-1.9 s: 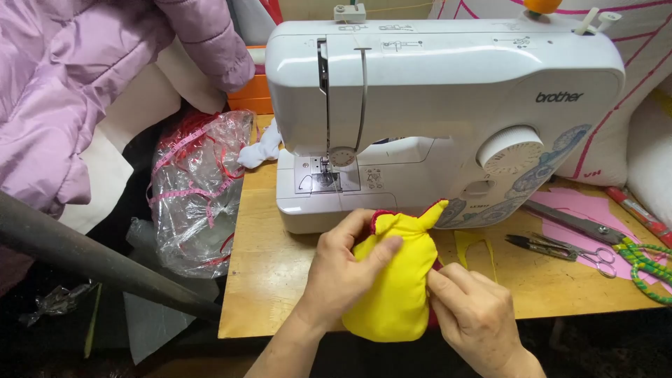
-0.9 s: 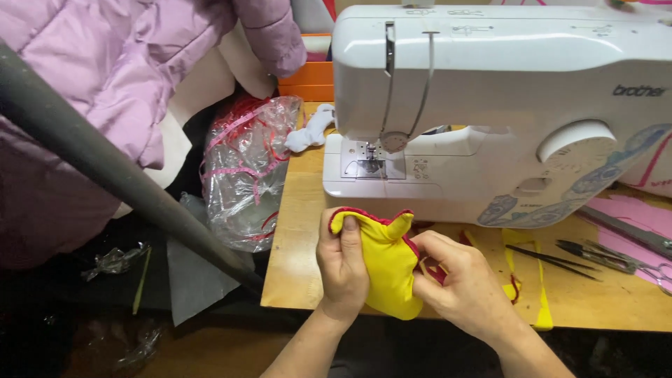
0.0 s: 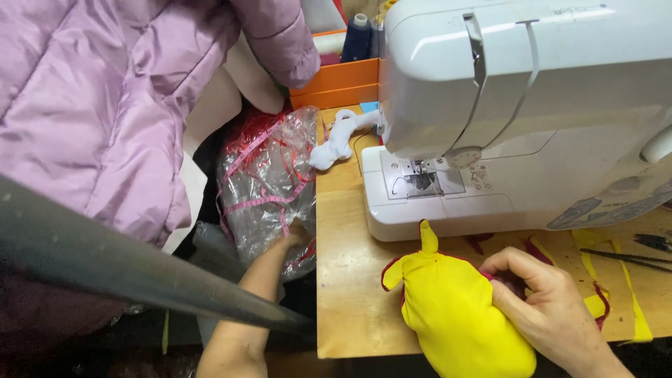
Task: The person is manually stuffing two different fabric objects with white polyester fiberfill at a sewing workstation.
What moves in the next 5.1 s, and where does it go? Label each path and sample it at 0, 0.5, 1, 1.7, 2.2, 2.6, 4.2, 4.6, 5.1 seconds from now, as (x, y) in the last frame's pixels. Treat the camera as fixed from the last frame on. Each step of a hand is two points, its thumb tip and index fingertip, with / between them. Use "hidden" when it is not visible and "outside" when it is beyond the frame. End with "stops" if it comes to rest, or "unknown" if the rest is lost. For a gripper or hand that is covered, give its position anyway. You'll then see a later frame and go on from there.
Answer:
yellow and red fabric toy: (460, 313) (439, 307) (435, 298) (455, 304) (471, 321) (478, 326) (481, 281) (516, 270) (535, 260)
clump of white fiberfill: hidden hidden hidden hidden (297, 260) (254, 265) outside (514, 360) (535, 347)
left hand: (308, 234)/(304, 231) (303, 231)/(301, 221) (308, 239)/(310, 231) (293, 226)/(300, 224) (278, 285)/(296, 254) (274, 276)/(280, 259) outside (539, 349)/(467, 314) (508, 357)/(561, 334)
right hand: (490, 283)/(484, 282) (482, 292)/(473, 292) (478, 281)/(469, 283) (492, 291)/(482, 289) (506, 292)/(498, 293) (514, 299)/(504, 296) (521, 312)/(524, 312) (529, 317)/(532, 317) (538, 300)/(541, 297)

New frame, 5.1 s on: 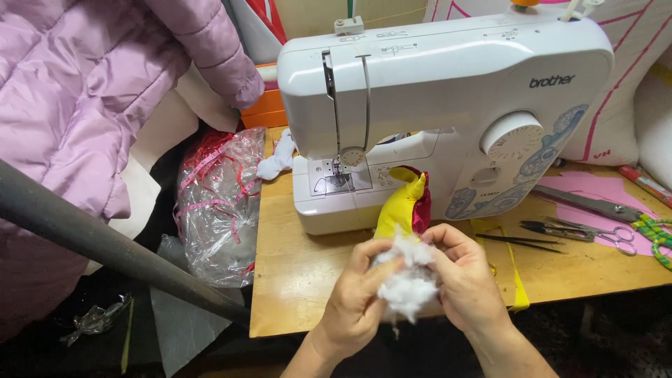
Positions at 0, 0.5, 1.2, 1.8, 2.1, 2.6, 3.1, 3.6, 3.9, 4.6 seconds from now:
clump of white fiberfill: (405, 278) (408, 256) (402, 276) (398, 259) (414, 271) (388, 272) (394, 269) (404, 282) (390, 283) (391, 290)
left hand: (382, 285)/(409, 257) (375, 260)/(396, 238) (396, 270)/(393, 262) (398, 236)/(381, 237) (402, 282)/(416, 254) (384, 251)/(382, 237) (379, 274)/(382, 223) (385, 258)/(380, 256) (386, 242)/(374, 236) (381, 262)/(373, 231)
right hand: (417, 247)/(418, 245) (413, 251)/(416, 246) (412, 265)/(407, 259) (404, 261)/(402, 269) (424, 248)/(422, 248) (399, 266)/(402, 272) (411, 256)/(411, 254) (423, 265)/(420, 265) (403, 270)/(403, 273) (394, 270)/(399, 278)

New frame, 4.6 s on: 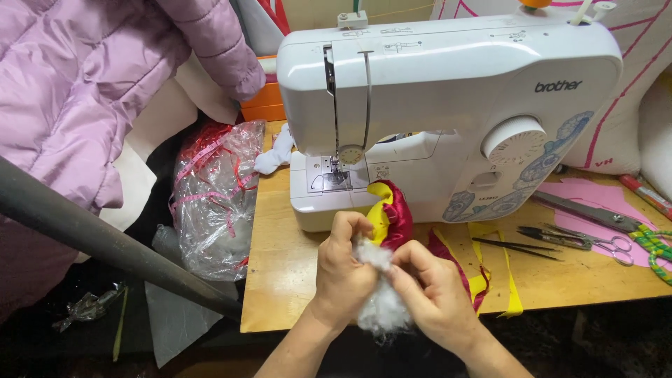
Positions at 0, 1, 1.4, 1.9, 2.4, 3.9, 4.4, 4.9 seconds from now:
yellow and red fabric toy: (390, 220) (402, 209) (392, 222) (391, 223) (383, 224) (386, 216) (370, 228) (394, 222)
clump of white fiberfill: (382, 292) (390, 277) (394, 300) (381, 299) (381, 298) (376, 274) (375, 281) (389, 281)
left hand: (373, 262)/(367, 231) (383, 273)/(386, 237) (397, 276)/(378, 266) (387, 257)/(372, 226) (380, 263)/(368, 263) (361, 273)/(357, 230) (374, 262)/(342, 267) (374, 295)/(392, 273)
right hand: (386, 271)/(391, 279) (402, 253)/(404, 259) (403, 266)/(399, 272) (386, 268)/(387, 273) (392, 269)/(395, 275) (389, 267)/(383, 269) (382, 282)/(379, 283) (397, 261)/(400, 268)

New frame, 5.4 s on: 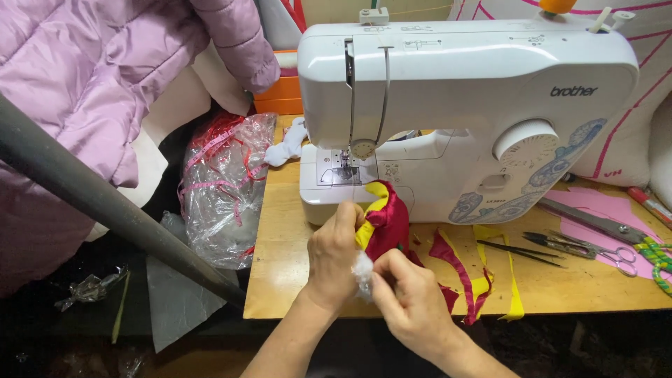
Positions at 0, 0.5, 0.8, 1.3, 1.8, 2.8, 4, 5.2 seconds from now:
yellow and red fabric toy: (384, 226) (401, 212) (402, 220) (394, 227) (404, 214) (389, 214) (394, 238) (427, 289)
clump of white fiberfill: (363, 273) (380, 258) (372, 253) (366, 261) (388, 264) (371, 246) (419, 271) hidden
left hand: (361, 227)/(357, 228) (393, 260)/(371, 247) (362, 251)/(372, 250) (376, 269)/(378, 265) (379, 272)/(393, 257) (364, 235)/(362, 222) (387, 260)/(360, 214) (435, 283)/(424, 253)
right hand: (372, 278)/(377, 286) (390, 264)/(392, 267) (379, 266)/(380, 273) (377, 276)/(380, 285) (403, 261)/(401, 266) (383, 265)/(390, 275) (433, 256)/(432, 259) (439, 244)/(428, 224)

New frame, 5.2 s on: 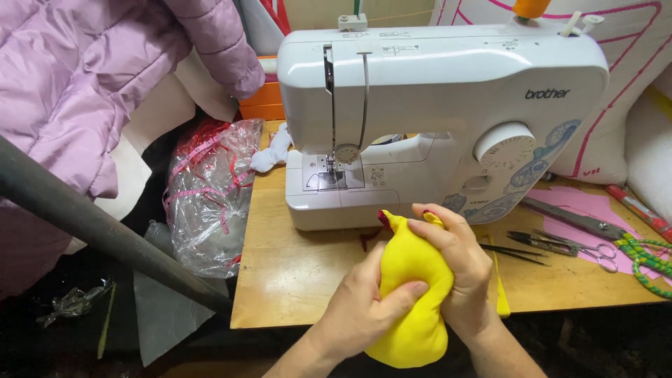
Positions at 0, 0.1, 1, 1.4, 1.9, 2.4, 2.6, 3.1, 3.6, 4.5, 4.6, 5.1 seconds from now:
yellow and red fabric toy: (413, 291) (429, 287) (446, 286) (417, 275) (438, 280) (422, 285) (418, 287) (420, 283) (430, 285) (444, 297) (450, 298) (435, 285)
clump of white fiberfill: hidden hidden hidden (456, 282) (459, 282) (463, 282) (458, 283) (457, 272) (471, 259) hidden hidden hidden
left hand: (420, 285)/(410, 255) (432, 292)/(410, 263) (442, 256)/(433, 260) (402, 220)/(412, 212) (436, 246)/(429, 225) (413, 229)/(424, 222) (415, 226)/(427, 220) (418, 235)/(422, 211) (428, 243)/(429, 219) (453, 269)/(421, 214) (456, 272)/(418, 212) (415, 225)/(432, 257)
right hand: (424, 245)/(413, 226) (438, 244)/(433, 228) (453, 246)/(456, 261) (454, 288)/(411, 216) (436, 242)/(441, 241) (460, 277)/(414, 222) (443, 285)/(414, 224) (439, 269)/(427, 235) (442, 256)/(451, 231) (436, 248)/(436, 225) (442, 245)/(444, 225) (448, 233)/(450, 240)

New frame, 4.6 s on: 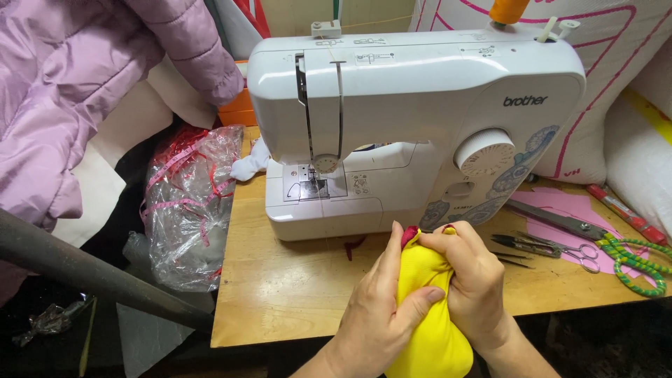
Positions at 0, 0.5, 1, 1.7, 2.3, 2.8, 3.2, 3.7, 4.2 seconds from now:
yellow and red fabric toy: (429, 315) (414, 302) (416, 305) (440, 305) (419, 305) (435, 307) (423, 302) (433, 304) (435, 304)
left hand: (435, 289)/(397, 225) (392, 241)/(412, 271) (411, 259)/(413, 270) (431, 280)/(435, 266) (413, 254)/(417, 246) (435, 281)/(414, 228) (419, 257)/(420, 244) (431, 272)/(426, 233) (428, 276)/(431, 248)
right hand: (420, 260)/(423, 239) (427, 247)/(429, 254) (411, 254)/(423, 247) (435, 248)/(452, 251) (437, 287)/(420, 236) (433, 263)/(446, 252) (423, 256)/(428, 236) (429, 262)/(442, 241) (431, 255)/(447, 244)

